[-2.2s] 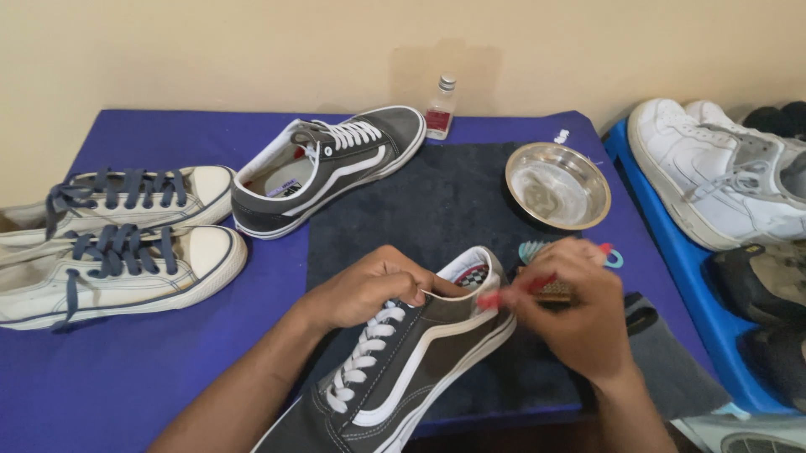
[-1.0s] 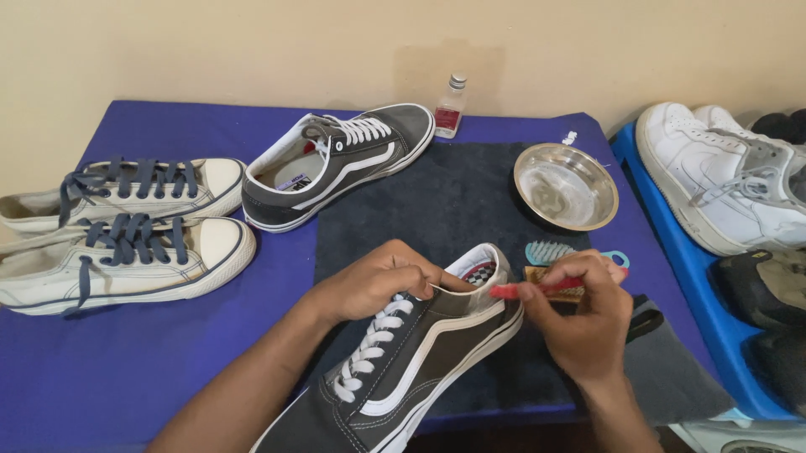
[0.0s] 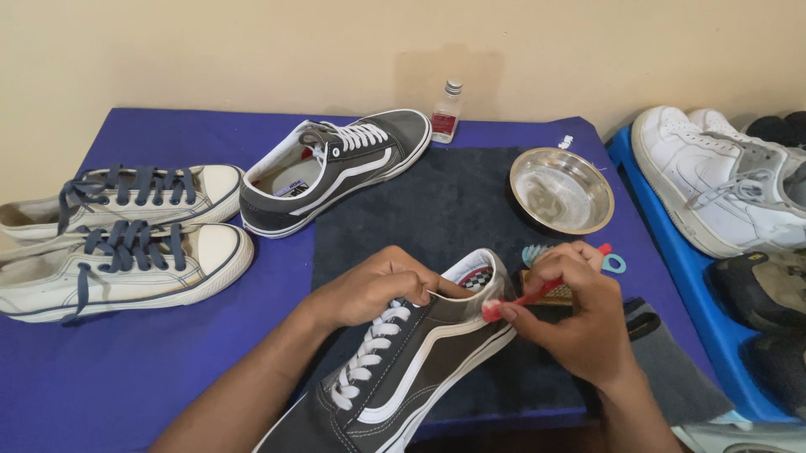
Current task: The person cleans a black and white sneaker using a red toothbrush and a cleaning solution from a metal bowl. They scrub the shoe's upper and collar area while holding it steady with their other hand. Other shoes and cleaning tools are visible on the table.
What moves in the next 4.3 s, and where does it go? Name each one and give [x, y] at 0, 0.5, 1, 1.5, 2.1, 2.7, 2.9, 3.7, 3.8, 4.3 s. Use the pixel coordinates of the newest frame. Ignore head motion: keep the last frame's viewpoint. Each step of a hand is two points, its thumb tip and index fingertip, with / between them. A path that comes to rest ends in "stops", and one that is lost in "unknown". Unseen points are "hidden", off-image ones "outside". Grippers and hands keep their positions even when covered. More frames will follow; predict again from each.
red toothbrush: [547, 286] [541, 306] [545, 302] [544, 308] [528, 325] [515, 327] [520, 317] [532, 301] [518, 309] [550, 321]
left hand: [424, 290]/[462, 292] [425, 291]/[451, 305] [426, 287]/[464, 296] [425, 285]/[466, 289] [427, 296]/[456, 309] [428, 296]/[440, 321] [428, 297]/[452, 317] [428, 294]/[467, 298] stops
right hand: [500, 296]/[539, 286] [494, 301]/[519, 309] [491, 301]/[515, 305] [491, 300]/[519, 309] [481, 321]/[506, 330] [471, 320]/[500, 327] [472, 311]/[497, 316] [460, 307]/[494, 315] [451, 325]/[485, 326] [467, 334]/[508, 333]

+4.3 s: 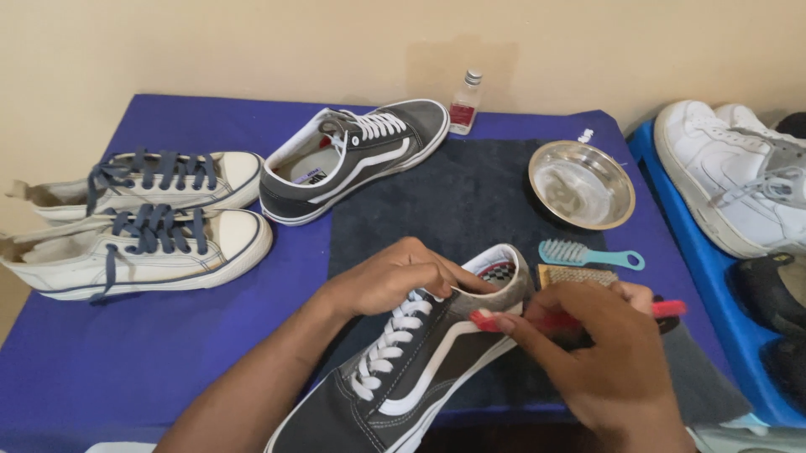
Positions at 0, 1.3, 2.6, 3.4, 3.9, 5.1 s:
red toothbrush: [569, 316] [567, 318] [557, 301] [581, 281] [581, 275] [582, 299]
left hand: [445, 288]/[487, 293] [446, 290]/[487, 296] [448, 291]/[474, 304] [443, 286]/[483, 291] [447, 285]/[465, 313] [444, 292]/[477, 300]
right hand: [484, 327]/[525, 327] [486, 321]/[516, 325] [488, 316]/[521, 316] [532, 285]/[551, 288] [531, 278]/[547, 278] [519, 307]/[540, 307]

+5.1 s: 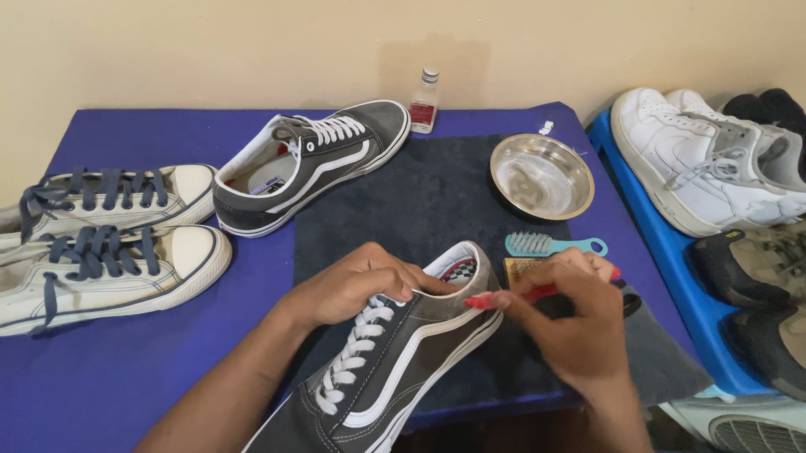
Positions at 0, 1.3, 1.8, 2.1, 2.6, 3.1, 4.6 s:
black and white sneaker: [387, 359] [387, 346] [380, 336] [381, 337] [379, 334] [380, 340] [387, 344]
red toothbrush: [543, 289] [563, 216] [602, 198] [592, 228] [591, 236] [533, 262] [519, 249]
left hand: [408, 293]/[442, 298] [397, 277]/[399, 306] [392, 277]/[398, 295] [391, 281]/[387, 291] [393, 276]/[378, 292] [400, 283]/[389, 302] [405, 285]/[398, 309]
right hand: [483, 302]/[504, 301] [562, 224]/[548, 207] [605, 216]/[590, 182] [588, 236]/[572, 205] [591, 239]/[574, 212] [529, 268]/[503, 261] [485, 258]/[506, 264]

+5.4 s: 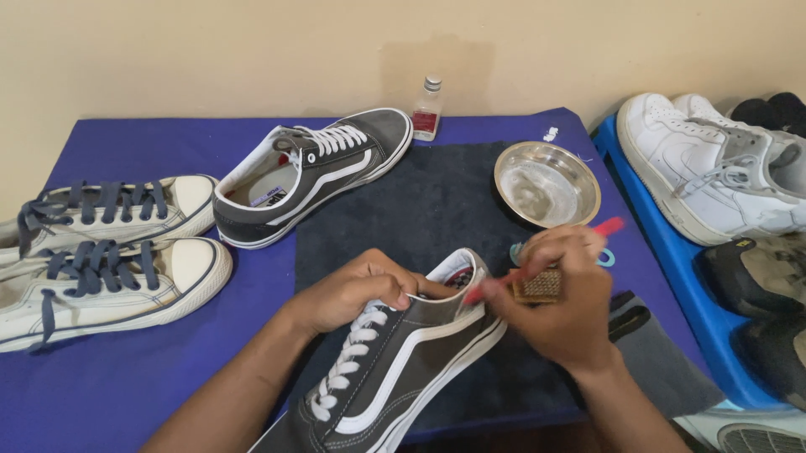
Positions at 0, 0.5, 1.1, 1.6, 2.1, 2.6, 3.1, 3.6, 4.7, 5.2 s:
red toothbrush: [539, 264] [548, 280] [536, 306] [527, 304] [530, 307] [515, 303] [498, 306] [493, 305] [484, 310] [559, 303]
left hand: [408, 302]/[386, 314] [406, 303]/[385, 315] [410, 302]/[407, 316] [411, 304]/[455, 296] [411, 305]/[452, 302] [410, 304]/[396, 321] [405, 303]/[454, 309] [406, 301]/[400, 314] [414, 297]/[457, 301] [413, 299]/[426, 320]
right hand: [475, 296]/[527, 286] [487, 293]/[536, 294] [486, 308]/[543, 297] [470, 315]/[524, 295] [459, 317]/[514, 301] [449, 316]/[500, 298] [423, 326]/[481, 301] [427, 325]/[479, 303] [412, 346]/[463, 326] [508, 289]/[542, 308]

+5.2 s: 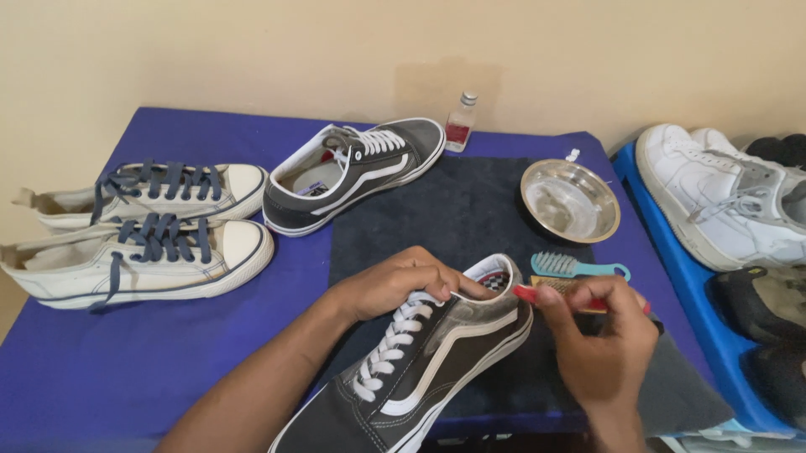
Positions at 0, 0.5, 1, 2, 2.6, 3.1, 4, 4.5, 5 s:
red toothbrush: [583, 302] [584, 299] [573, 281] [563, 322] [534, 330] [506, 352] [564, 308] [577, 301] [570, 286]
left hand: [446, 290]/[456, 311] [437, 285]/[453, 310] [438, 290]/[463, 309] [439, 291]/[425, 303] [437, 288]/[449, 307] [442, 290]/[473, 297] [437, 290]/[438, 304] [437, 293]/[432, 307] [440, 290]/[436, 312]
right hand: [535, 287]/[567, 307] [563, 300]/[566, 297] [525, 282]/[548, 289] [521, 310]/[544, 322] [486, 324]/[518, 332] [443, 354]/[487, 357] [508, 300]/[537, 307] [525, 293]/[550, 302] [524, 284]/[557, 285]

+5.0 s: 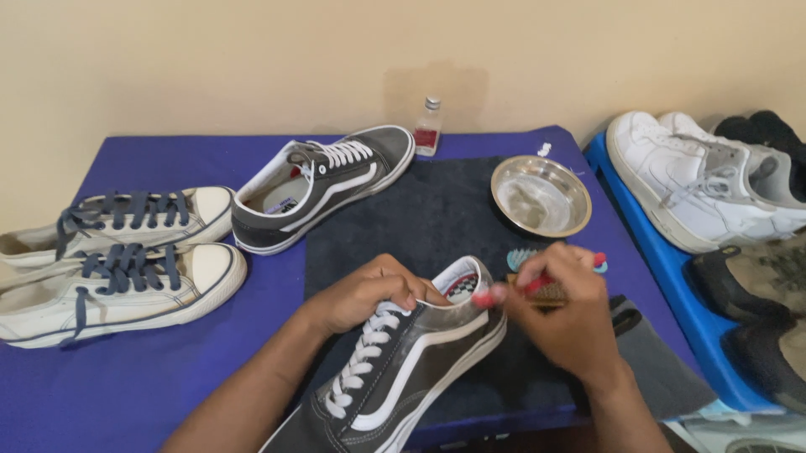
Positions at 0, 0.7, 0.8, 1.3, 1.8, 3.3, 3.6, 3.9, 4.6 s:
red toothbrush: [538, 283] [599, 229] [596, 229] [593, 247] [576, 253] [531, 261] [542, 265] [525, 284] [528, 279]
left hand: [411, 297]/[409, 319] [412, 303]/[399, 314] [413, 304]/[399, 315] [408, 299]/[400, 315] [404, 292]/[393, 310] [414, 293]/[405, 320] [409, 301]/[402, 317] [411, 303]/[429, 316] [409, 300]/[425, 314]
right hand: [493, 284]/[526, 282] [565, 218]/[560, 215] [563, 218]/[559, 218] [570, 238]/[565, 229] [557, 248]/[561, 244] [494, 275]/[507, 279] [498, 275]/[511, 283] [500, 281]/[508, 287] [497, 283]/[514, 288]

